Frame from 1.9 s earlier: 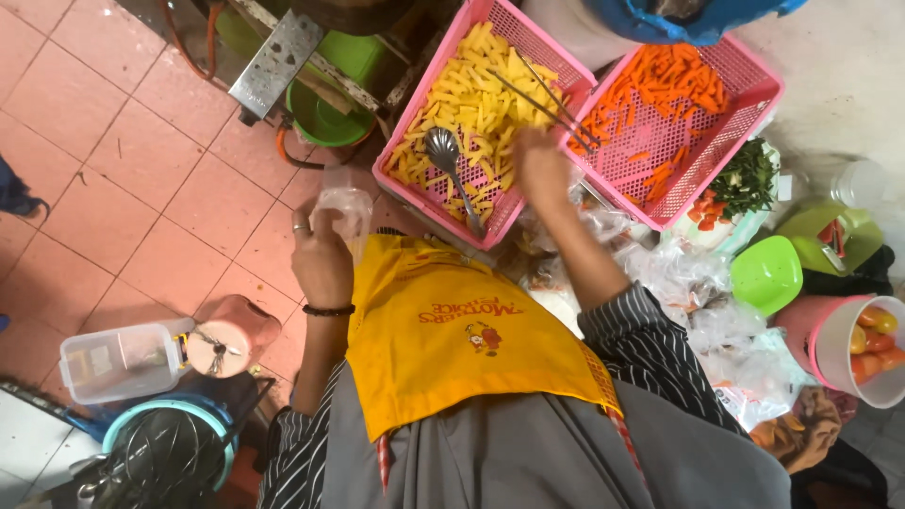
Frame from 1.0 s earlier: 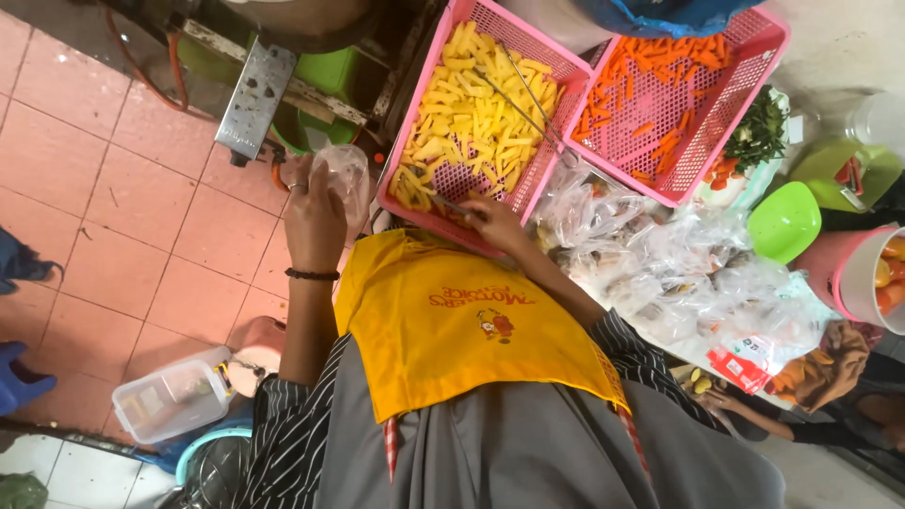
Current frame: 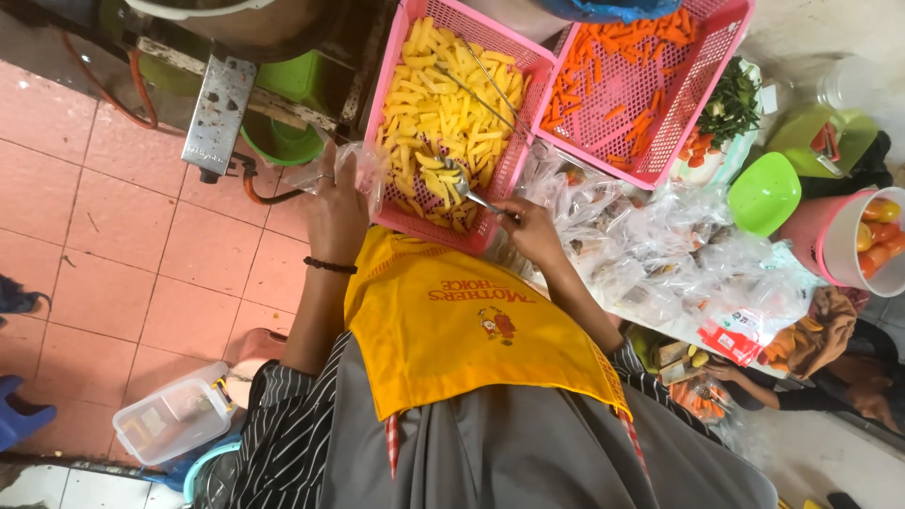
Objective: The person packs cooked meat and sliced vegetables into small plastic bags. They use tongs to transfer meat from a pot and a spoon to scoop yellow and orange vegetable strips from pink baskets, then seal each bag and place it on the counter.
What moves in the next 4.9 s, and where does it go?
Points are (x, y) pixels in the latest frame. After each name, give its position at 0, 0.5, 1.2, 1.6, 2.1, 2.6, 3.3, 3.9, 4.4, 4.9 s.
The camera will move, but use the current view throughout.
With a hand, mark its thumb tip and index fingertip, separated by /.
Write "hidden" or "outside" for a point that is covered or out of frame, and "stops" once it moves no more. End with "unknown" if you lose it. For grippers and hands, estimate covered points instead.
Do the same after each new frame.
small clear plastic bag: (353, 170) (376, 172) (449, 186) (474, 177) (478, 165) (476, 173) (462, 182) (431, 178) (441, 191) (278, 150)
metal serving spoon: (470, 194) (456, 205) (651, 85) (635, 59) (631, 101) (629, 116) (609, 116) (623, 123) (600, 107) (600, 107)
metal tongs: (482, 86) (482, 86) (482, 86) (482, 86) (482, 86) (482, 86) (482, 86) (482, 86) (486, 83) (433, 174)
left hand: (350, 191)/(350, 156) (410, 206)/(409, 166) (428, 214)/(438, 165) (449, 197)/(459, 153) (474, 192)/(469, 141) (458, 195)/(455, 140) (439, 198)/(441, 157) (417, 200)/(399, 160) (421, 224)/(424, 175) (260, 187)/(235, 127)
right hand: (498, 219)/(492, 206) (503, 237)/(498, 223) (665, 108)/(666, 110) (643, 79)/(641, 73) (649, 140)/(647, 127) (652, 152)/(642, 140) (629, 149)/(625, 138) (634, 159)/(633, 148) (529, 128)/(527, 98) (459, 204)/(458, 189)

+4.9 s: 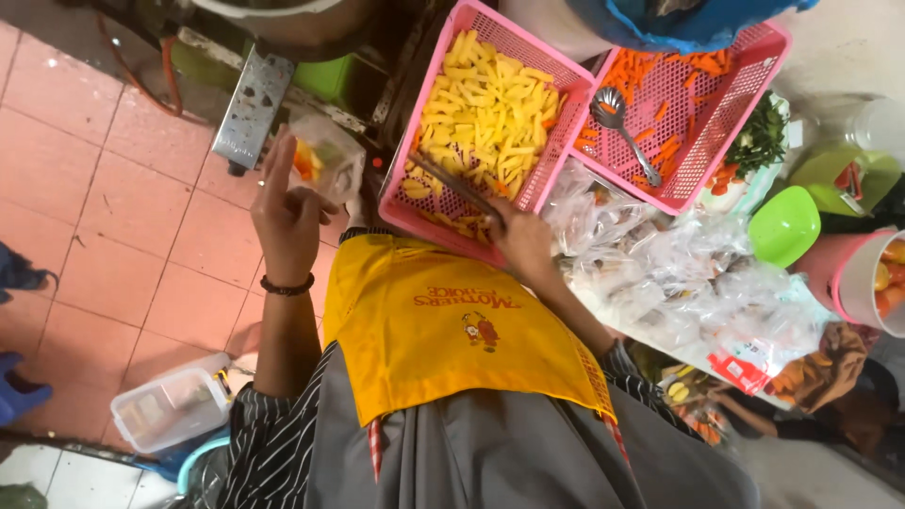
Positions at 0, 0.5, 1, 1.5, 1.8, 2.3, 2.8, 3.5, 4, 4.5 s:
small clear plastic bag: (322, 160) (345, 122) (376, 132) (378, 124) (373, 119) (286, 82) (150, 57) (124, 28) (121, 26) (134, 36)
metal tongs: (458, 188) (451, 181) (492, 180) (523, 211) (522, 200) (400, 66) outside outside outside (197, 35)
large chunk of cooked meat: hidden hidden hidden hidden hidden hidden hidden hidden outside (103, 37)
left hand: (300, 194)/(286, 136) (316, 144)/(323, 94) (357, 162)/(369, 114) (352, 151)/(366, 105) (352, 148)/(365, 99) (264, 124)/(265, 60) (140, 106)/(109, 31) (121, 82)/(78, 4) (103, 65)/outside (121, 72)/outside
right hand: (485, 220)/(484, 205) (470, 217)/(470, 205) (517, 222)/(516, 201) (557, 243)/(557, 238) (557, 233)/(552, 223) (432, 122)/(438, 95) outside outside outside outside

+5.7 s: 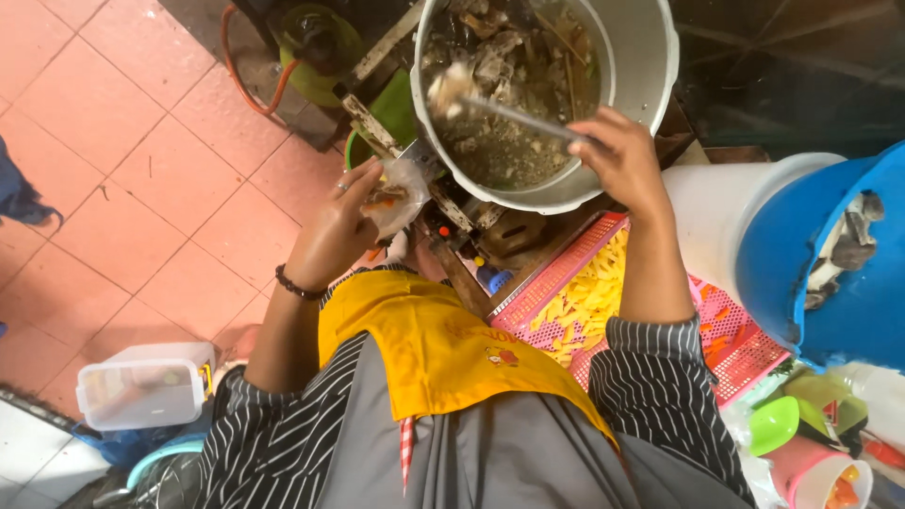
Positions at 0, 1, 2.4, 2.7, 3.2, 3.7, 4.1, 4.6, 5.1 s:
small clear plastic bag: (394, 195) (385, 191) (388, 185) (395, 184) (390, 191) (409, 193) (371, 211) (385, 199) (404, 194)
metal tongs: (523, 120) (509, 161) (509, 140) (544, 129) (800, 189) (642, 190) (493, 151) (505, 138) (446, 194)
large chunk of cooked meat: (386, 197) (379, 189) (380, 184) (388, 182) (381, 191) (407, 189) (368, 210) (383, 197) (401, 188)
green leaf: hidden hidden (465, 127) (490, 95) (809, 80) hidden hidden hidden hidden
left hand: (362, 227)/(377, 167) (348, 222)/(371, 162) (354, 219)/(375, 164) (358, 214)/(382, 157) (352, 222)/(374, 166) (374, 220)/(400, 163) (338, 243)/(354, 188) (348, 230)/(365, 173) (367, 225)/(388, 165)
right hand: (568, 147)/(566, 135) (534, 165)/(534, 158) (569, 144)/(563, 131) (595, 155)/(593, 131) (800, 251)/(842, 235) (680, 214)/(684, 199) (524, 158)/(530, 152) (565, 150)/(566, 142) (528, 218)/(522, 200)

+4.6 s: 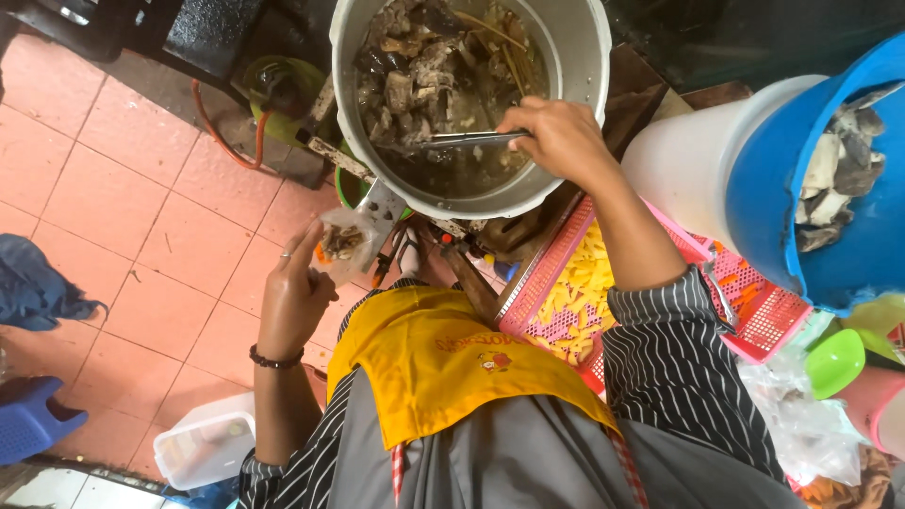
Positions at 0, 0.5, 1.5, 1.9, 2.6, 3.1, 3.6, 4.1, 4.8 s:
small clear plastic bag: (344, 243) (354, 237) (430, 293) (581, 381) (703, 469) outside (719, 476) (664, 385) hidden
metal tongs: (470, 139) (418, 215) (623, 270) (612, 272) (618, 291) stops
large chunk of cooked meat: (341, 242) (349, 232) hidden hidden (699, 472) outside hidden hidden hidden
left hand: (316, 281)/(317, 224) (328, 275)/(329, 216) (393, 310)/(427, 266) (568, 395)/(595, 363) (661, 482)/(696, 474) (620, 463)/(634, 431) outside/(729, 508) outside/(650, 500) outside/(356, 484)
right hand: (514, 145)/(512, 137) (475, 233)/(464, 217) (655, 336)/(659, 312) (634, 353)/(637, 336) (734, 467)/(732, 461) outside (739, 496)/(738, 497) (673, 391)/(666, 397) outside

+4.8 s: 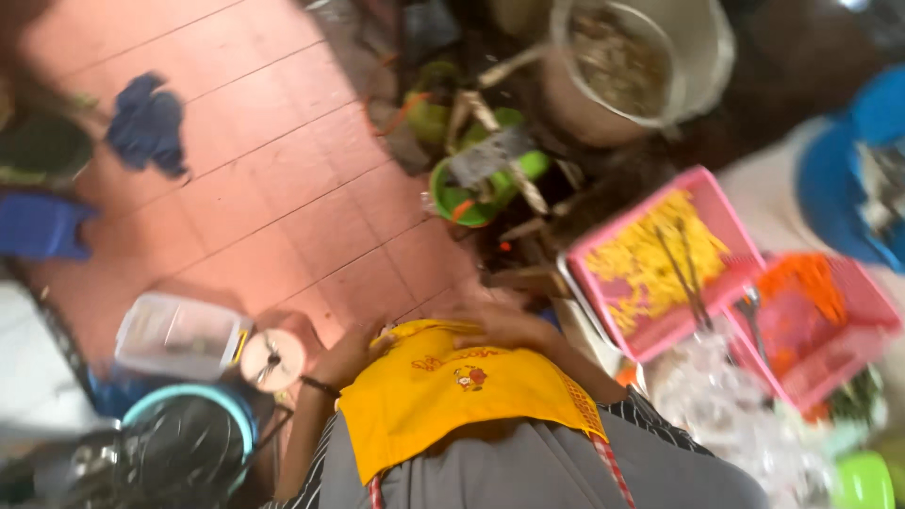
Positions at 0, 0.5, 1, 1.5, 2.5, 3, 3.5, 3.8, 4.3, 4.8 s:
left hand: (393, 340)/(389, 316) (294, 308)/(316, 320) (197, 194)/(204, 204) (76, 47)/(85, 71) outside outside outside outside outside outside
right hand: (445, 346)/(433, 320) (336, 274)/(328, 278) (295, 92)/(302, 91) outside outside outside outside outside outside outside

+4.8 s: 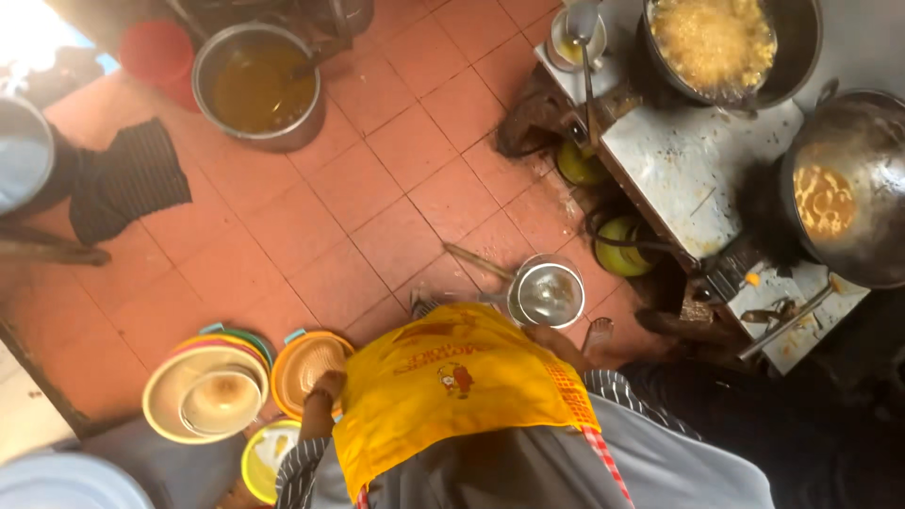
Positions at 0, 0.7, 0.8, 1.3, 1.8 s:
left hand: (348, 373)/(343, 379) (311, 33)/(298, 42) (329, 7)/(316, 13) outside outside
right hand: (512, 327)/(515, 330) (451, 126)/(451, 133) (451, 77)/(460, 92) outside outside

